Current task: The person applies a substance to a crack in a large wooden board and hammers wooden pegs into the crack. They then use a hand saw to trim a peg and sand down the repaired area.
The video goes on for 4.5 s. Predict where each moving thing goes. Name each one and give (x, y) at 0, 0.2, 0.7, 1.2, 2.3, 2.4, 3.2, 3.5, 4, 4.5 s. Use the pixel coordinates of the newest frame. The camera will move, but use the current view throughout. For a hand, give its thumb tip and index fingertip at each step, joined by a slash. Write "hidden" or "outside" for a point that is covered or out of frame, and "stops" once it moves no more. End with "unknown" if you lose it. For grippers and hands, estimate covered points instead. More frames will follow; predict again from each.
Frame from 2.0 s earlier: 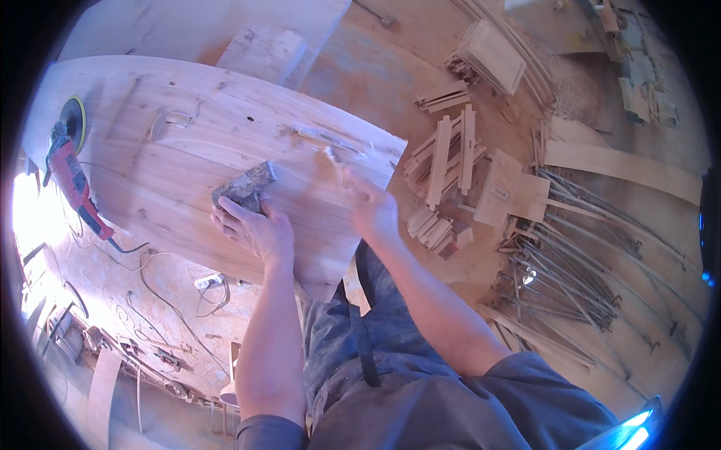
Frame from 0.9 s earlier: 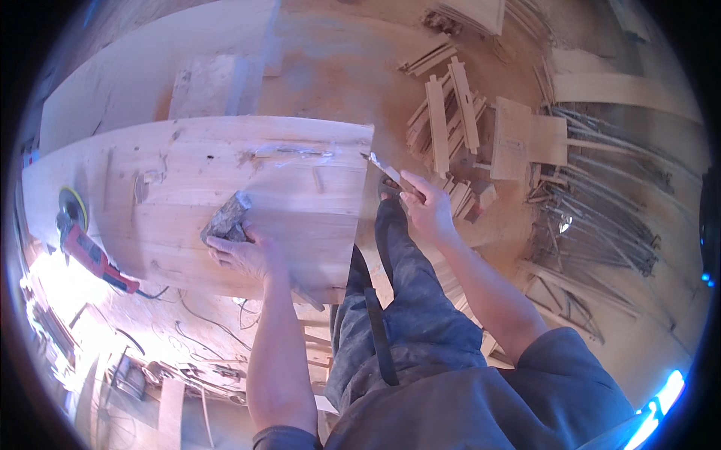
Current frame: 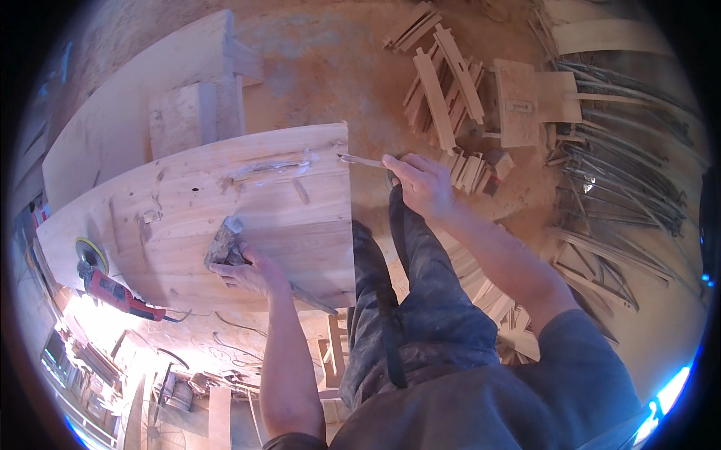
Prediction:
heavy hammer with wooden handle: (226, 244) (227, 246) (227, 247) (224, 246) (369, 255) (416, 249) (468, 216) (473, 205) (460, 176) (489, 191)
thin wooden peg: (371, 163) (373, 163) (388, 158) (346, 224) (350, 257) (396, 242) (384, 171) (386, 167) stops
left hand: (243, 245)/(211, 266) (244, 245)/(211, 267) (243, 246)/(212, 267) (280, 257)/(240, 249) (340, 262)/(347, 253) (379, 246)/(386, 238) (422, 183)/(413, 178) (420, 175)/(415, 171) (416, 171)/(411, 166) (407, 172)/(409, 164)
right hand: (401, 174)/(389, 162) (409, 174)/(390, 160) (411, 173)/(403, 156) (362, 240)/(368, 207) (421, 287)/(422, 279) (438, 282)/(440, 276) (451, 249)/(457, 250) (453, 240)/(458, 240) (438, 217)/(444, 217) (446, 222)/(451, 222)

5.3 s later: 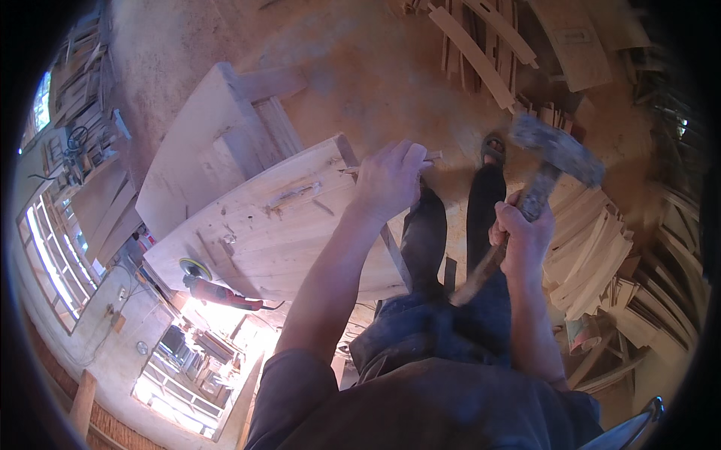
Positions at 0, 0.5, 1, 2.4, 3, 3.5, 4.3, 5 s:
heavy hammer with wooden handle: (554, 155) (532, 162) (522, 163) (554, 148) (535, 169) (495, 149) (466, 137) (385, 153)
left hand: (421, 171)/(418, 160) (424, 164)/(419, 158) (426, 155)/(411, 157) (412, 162)/(410, 159) (412, 152)/(411, 159) (411, 160)/(409, 158) (384, 169)/(402, 145) (409, 151)/(417, 136)
right hand: (493, 206)/(501, 202) (474, 213)/(482, 209) (487, 215)/(496, 213) (507, 202)/(518, 200) (478, 214)/(487, 209) (473, 218)/(482, 211) (466, 209)/(476, 188) (418, 202)/(416, 168)

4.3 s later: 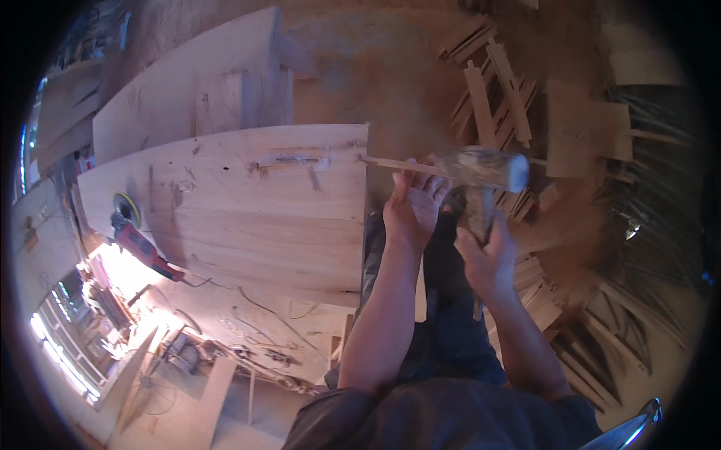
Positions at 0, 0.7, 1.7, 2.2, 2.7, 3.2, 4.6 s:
heavy hammer with wooden handle: (482, 173) (384, 166) (443, 182) (489, 180) (513, 188) (502, 185) (540, 190)
thin wooden peg: (403, 165) hidden (387, 164) (405, 170) (409, 168) stops
left hand: (396, 174)/(418, 160) (419, 168)/(431, 158) (399, 158)/(419, 162) (395, 162)/(405, 162) (391, 161)/(402, 162) (389, 161)/(397, 157) (344, 164)/(334, 123)
right hand: (462, 232)/(474, 217) (419, 214)/(431, 183) (431, 240)/(441, 237) (464, 233)/(470, 230) (467, 232)/(473, 231) (460, 237)/(466, 233) (475, 234)/(480, 234)

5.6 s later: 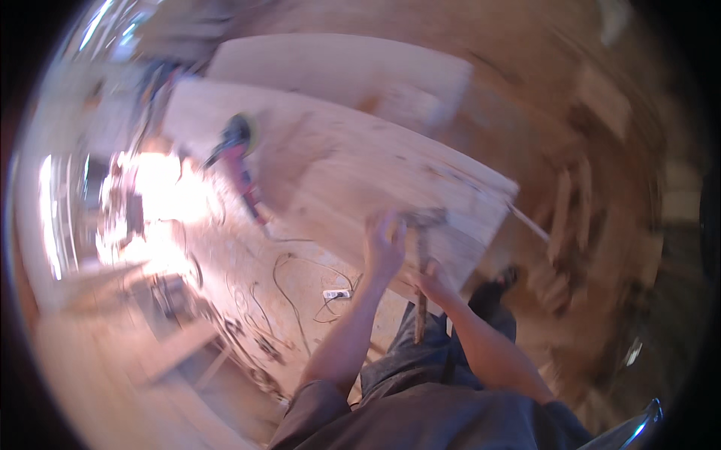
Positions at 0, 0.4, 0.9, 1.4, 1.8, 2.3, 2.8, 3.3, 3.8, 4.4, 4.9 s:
heavy hammer with wooden handle: (422, 220) (425, 246) stops
wooden frame bow saw: hidden hidden hidden hidden hidden hidden (278, 423) (278, 423) (273, 424) (266, 424) (259, 425)
left hand: (406, 225)/(400, 208) (355, 397)/(356, 395) (442, 416)/(444, 413) (371, 438)/(372, 436) (407, 434)/(412, 432) (303, 414)/(310, 413) (288, 420)/(294, 420) (280, 446)/(287, 449) (282, 448)/outside (284, 444)/(290, 448) (271, 428)/(276, 431)
right hand: (414, 271)/(417, 275) (483, 281)/(484, 278) (469, 288)/(473, 283) (434, 280)/(435, 277) (385, 315)/(390, 303) (271, 269)/(276, 264) (225, 332)/(226, 329) (239, 385)/(240, 383) (270, 419)/(271, 421) (264, 406)/(265, 406) (254, 408)/(252, 408)

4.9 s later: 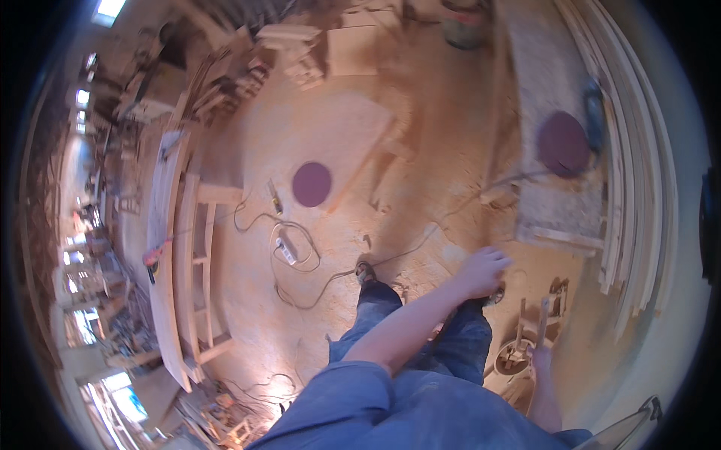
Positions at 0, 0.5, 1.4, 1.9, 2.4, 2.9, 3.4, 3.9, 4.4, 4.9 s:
wooden frame bow saw: (543, 323) (350, 275) (160, 104) (140, 95) (137, 112) (138, 116) (139, 118) (142, 119) stops
left hand: (494, 277)/(501, 263) (231, 354)/(230, 352) (165, 235)/(169, 235) (155, 153)/(156, 157) (160, 140)/(157, 147) stops
right hand: (525, 347)/(528, 352) (386, 301)/(394, 300) (164, 128)/(165, 129) (138, 107)/(142, 106) (138, 118)/(142, 117) (139, 122)/(142, 120) (139, 123)/(142, 121) (144, 124)/(144, 121) (151, 130)/(151, 127) (151, 132)/(151, 129)

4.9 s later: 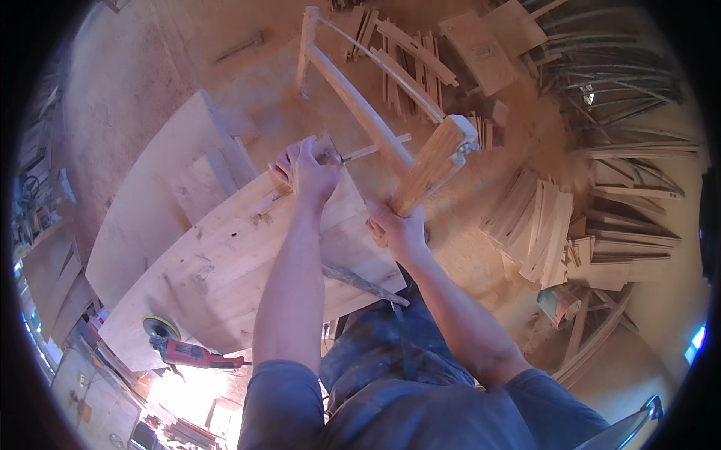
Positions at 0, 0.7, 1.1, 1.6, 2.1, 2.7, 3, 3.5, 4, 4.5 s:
heavy hammer with wooden handle: (332, 271) (332, 271) (332, 271) (309, 258) (325, 252) (407, 153) (373, 144) (375, 137) (403, 133) (393, 144)
wooden frame bow saw: (370, 119) (415, 186) (507, 227) (517, 219) (515, 200) stops
left hand: (332, 160)/(313, 138) (320, 158)/(308, 142) (318, 192)/(292, 176) (336, 275)/(301, 281) (374, 287)/(356, 278) (264, 217)/(242, 235) (265, 218)/(242, 238) (266, 221)/(244, 238) (266, 219)/(246, 230) (267, 219)/(246, 228)
right hand: (372, 213)/(385, 222) (420, 246)/(428, 248) (483, 255)/(486, 265) (525, 239)/(528, 235) (414, 257)/(411, 249) (391, 193)/(399, 192) (362, 193)/(371, 191) (373, 188)/(377, 181) (380, 181)/(385, 178) (376, 188)/(379, 179)

